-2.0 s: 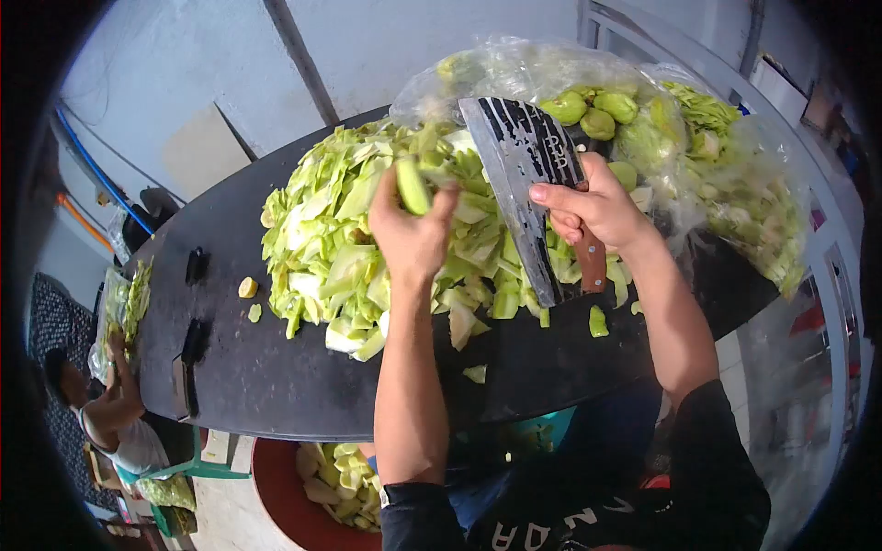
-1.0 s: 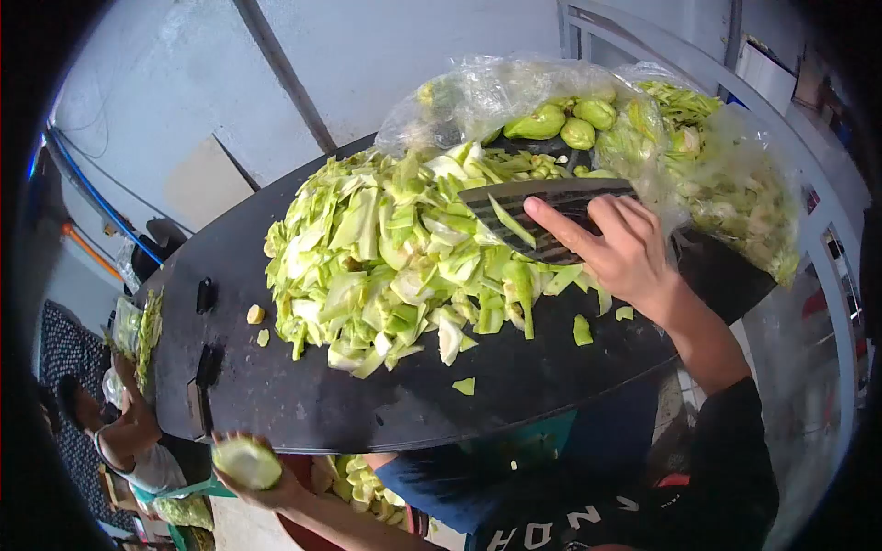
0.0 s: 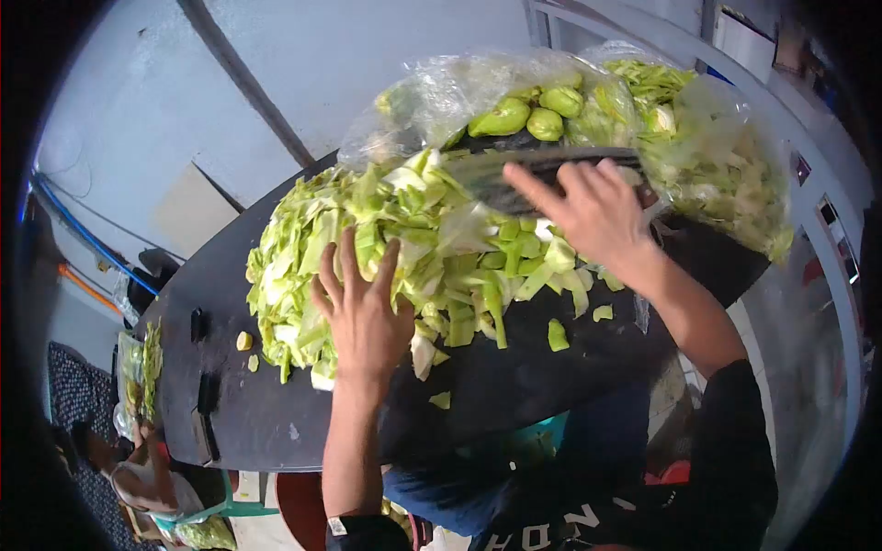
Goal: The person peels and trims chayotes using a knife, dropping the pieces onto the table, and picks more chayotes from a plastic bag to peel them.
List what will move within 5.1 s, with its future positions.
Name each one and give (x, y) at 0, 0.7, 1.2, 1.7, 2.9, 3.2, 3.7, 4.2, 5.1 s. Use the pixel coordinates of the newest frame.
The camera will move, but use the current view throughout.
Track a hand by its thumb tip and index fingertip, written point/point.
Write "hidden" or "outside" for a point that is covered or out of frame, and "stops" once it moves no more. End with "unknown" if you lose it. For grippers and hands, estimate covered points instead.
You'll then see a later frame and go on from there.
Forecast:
broad dark-bladed knife: (535, 179) (618, 118) (618, 123) (594, 127) (414, 214) (398, 261) (367, 304) (410, 225) (417, 265)
peeled chayote half: hidden hidden hidden (428, 180) (326, 267) (322, 271) (327, 272) (319, 276) (320, 242)
left hand: (391, 304)/(394, 248) (591, 186)/(576, 158) (586, 198)/(571, 168) (390, 156)/(447, 151) (292, 266)/(307, 240) (279, 269)/(313, 240) (285, 283)/(310, 262) (287, 264)/(294, 248) (362, 268)/(303, 207)
right hand: (564, 191)/(509, 168) (640, 148)/(633, 122) (637, 153)/(634, 129) (612, 159)/(608, 135) (457, 223)/(423, 204) (440, 256)/(406, 244) (404, 298)/(373, 286) (454, 233)/(425, 212) (452, 261)/(416, 253)

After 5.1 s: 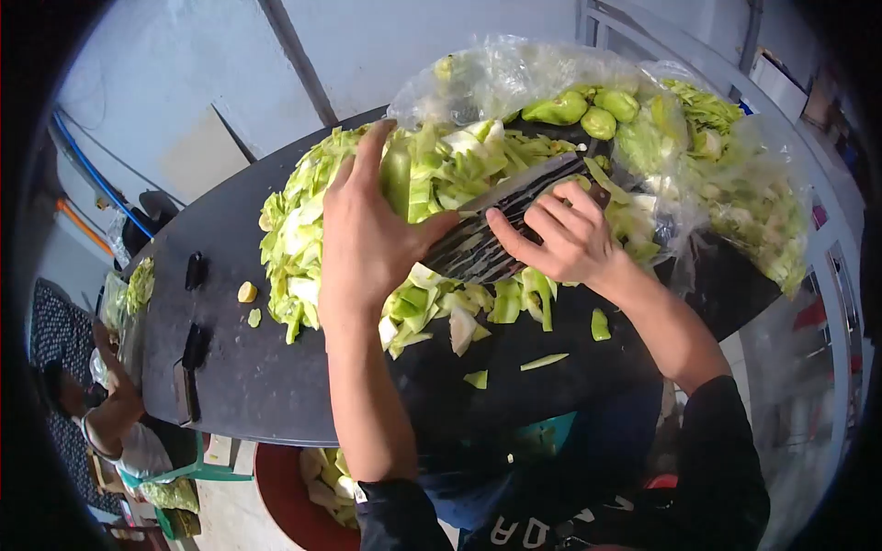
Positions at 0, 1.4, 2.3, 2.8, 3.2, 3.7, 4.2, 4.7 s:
broad dark-bladed knife: (493, 227) (503, 218) (460, 190) (378, 285) (371, 261) (376, 223) (445, 174) (412, 268)
peeled chayote half: (395, 179) (432, 227) (380, 219) (338, 232) (352, 219) (358, 219) (392, 209) (354, 220)
left hand: (438, 218)/(382, 137) (386, 185)/(431, 162) (322, 217)/(352, 174) (283, 254)/(302, 203) (300, 245)/(320, 195) (300, 219)/(336, 175) (333, 198)/(374, 166) (303, 237)/(327, 190)
right hand: (529, 230)/(497, 213) (509, 240)/(524, 245) (488, 225)/(511, 216) (440, 305)/(437, 304) (431, 284)/(429, 273) (418, 254)/(425, 237) (468, 200)/(481, 191) (464, 284)/(468, 279)

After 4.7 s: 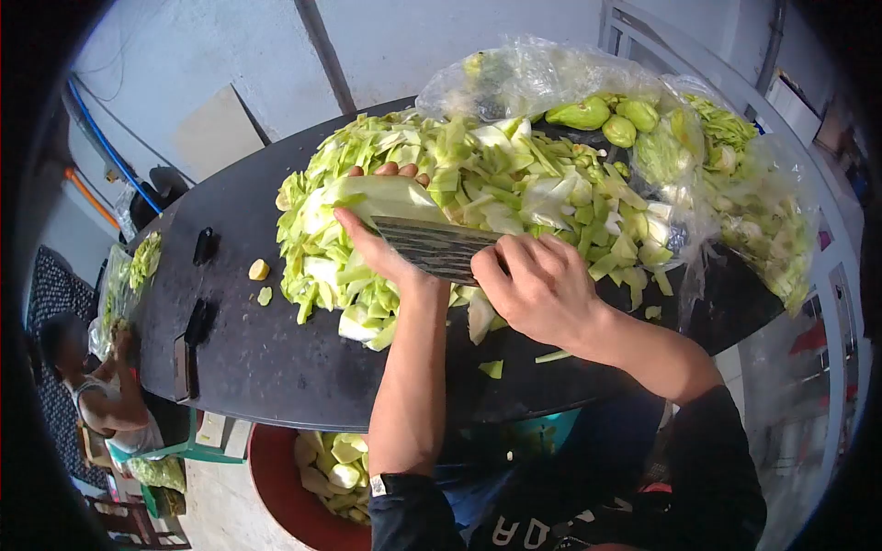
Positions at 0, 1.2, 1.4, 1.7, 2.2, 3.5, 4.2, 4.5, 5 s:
broad dark-bladed knife: (444, 251) (512, 187) (515, 211) (535, 176) (522, 189) (539, 186) (547, 176) (595, 147) (730, 132)
peeled chayote half: (386, 200) (431, 198) (444, 210) (453, 202) (461, 201) (463, 212) (413, 210) (256, 338) hidden
left hand: (332, 212)/(360, 168) (382, 167)/(432, 144) (400, 161)/(448, 145) (410, 160)/(466, 151) (481, 204)/(462, 176) (470, 226)/(472, 159) (378, 170)/(417, 164) (202, 347)/(222, 290) (282, 396)/(274, 393)
right hand: (493, 270)/(498, 265) (540, 210)/(558, 204) (539, 230)/(557, 225) (546, 206)/(556, 203) (569, 211)/(571, 204) (571, 196)/(570, 197) (582, 193)/(580, 186) (627, 174)/(629, 171) (719, 141)/(725, 138)

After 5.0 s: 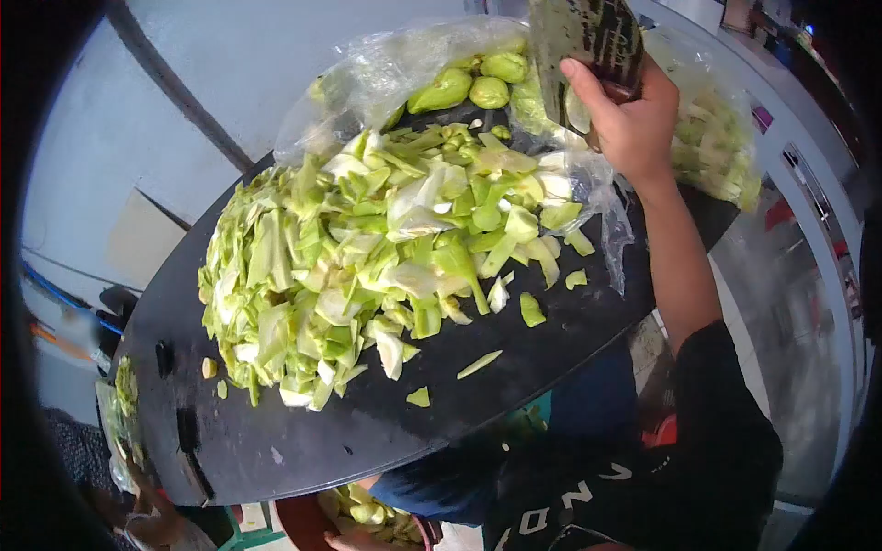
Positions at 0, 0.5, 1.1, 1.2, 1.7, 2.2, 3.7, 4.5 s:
broad dark-bladed knife: (586, 48) (597, 53) (604, 60) (601, 61) (533, 85) (508, 132) (559, 163) (556, 162)
pile of green chayote peels: (372, 251) (372, 251) (344, 251) (337, 250) (336, 257) (329, 264) (343, 260) (337, 263)
left hand: (270, 472)/(265, 470) (591, 314)/(609, 283) (488, 257)/(495, 227) (471, 263)/(482, 234) (374, 287)/(382, 253) (296, 248)/(278, 216) (258, 201)/(254, 190) (252, 198)/(256, 191)
right hand: (572, 67)/(583, 58) (575, 86)/(585, 82) (584, 87)/(597, 88) (582, 89)/(593, 85) (551, 108)/(562, 98) (535, 157)/(538, 129) (591, 177)/(588, 157) (587, 176)/(587, 160)

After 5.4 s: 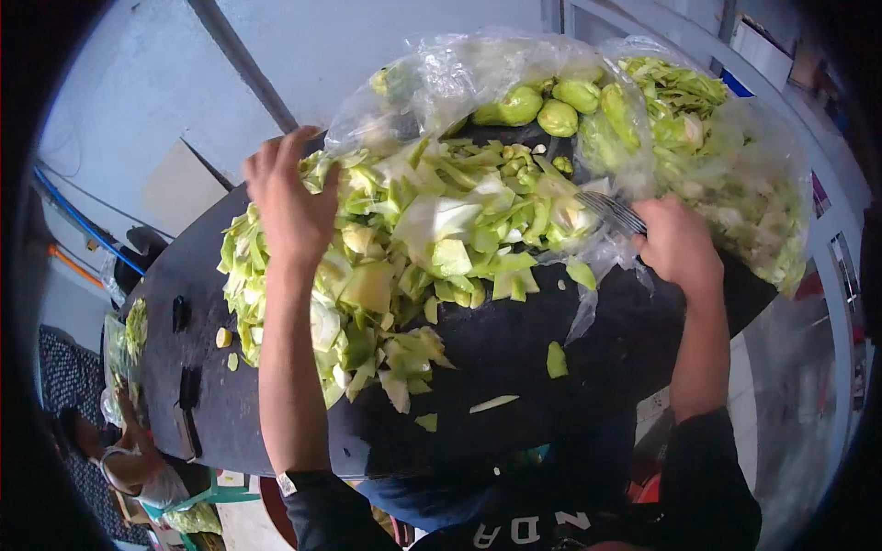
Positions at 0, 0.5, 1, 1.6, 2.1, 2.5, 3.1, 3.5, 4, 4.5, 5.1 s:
broad dark-bladed knife: (616, 215) (620, 214) (616, 216) (613, 215) (609, 225) (618, 228) (615, 234) (616, 236) (615, 209) (645, 289) (463, 278)
large whole green chayote: hidden hidden hidden (521, 127) (521, 127) (521, 127) (521, 127) (521, 127) (521, 103) (341, 289) (311, 332)
clear plastic bag of chayotes: (489, 87) (495, 88) (502, 81) (513, 87) (508, 91) (499, 81) (503, 104) stops
left hand: (327, 168)/(313, 131) (491, 119)/(498, 73) (440, 35)/(442, 32) (448, 45)/(443, 39) (429, 23)/(424, 10) outside (445, 72)/(433, 47) (539, 122)/(521, 90) (526, 165)/(493, 98) (359, 329)/(332, 246) (317, 306)/(330, 271)
right hand: (641, 237)/(641, 220) (644, 238)/(646, 226) (642, 243)/(641, 229) (639, 241)/(640, 224) (639, 244)/(634, 224) (648, 239)/(639, 232) (643, 244)/(639, 240) (637, 253)/(638, 241) (649, 242)/(640, 212) (681, 326)/(670, 309) (538, 308)/(528, 288)

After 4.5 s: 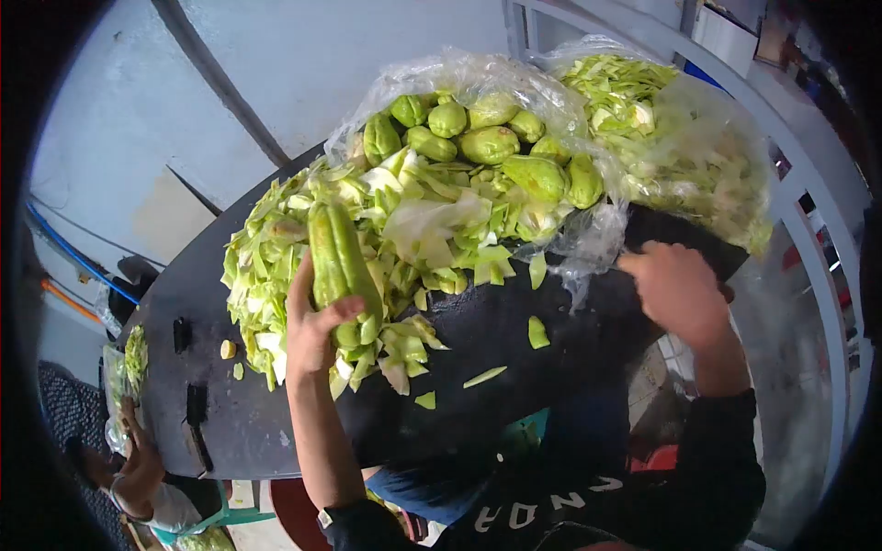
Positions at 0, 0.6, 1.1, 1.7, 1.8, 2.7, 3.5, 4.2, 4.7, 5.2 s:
broad dark-bladed knife: (606, 258) (442, 252) (353, 333) (409, 237) (395, 277) (410, 226) (397, 314) (417, 216) (410, 229) (417, 226)
large whole green chayote: (345, 273) (319, 315) (344, 284) (347, 317) (344, 323) (336, 314) (347, 300) (348, 304) stops
left hand: (360, 310)/(330, 246) (321, 298)/(329, 269) (411, 337)/(347, 264) (390, 336)/(341, 266) (387, 334)/(341, 266) (379, 330)/(329, 264) (397, 328)/(340, 262) (380, 324)/(334, 262) (395, 333)/(349, 265) (333, 283)/(358, 268)
right hand: (644, 287)/(632, 272) (504, 269)/(493, 253) (408, 327)/(379, 315) (452, 240)/(435, 240) (438, 275)/(421, 273) (449, 228)/(434, 225) (434, 305)/(410, 299) (471, 230)/(449, 217) (462, 240)/(443, 229) (457, 238)/(447, 226)

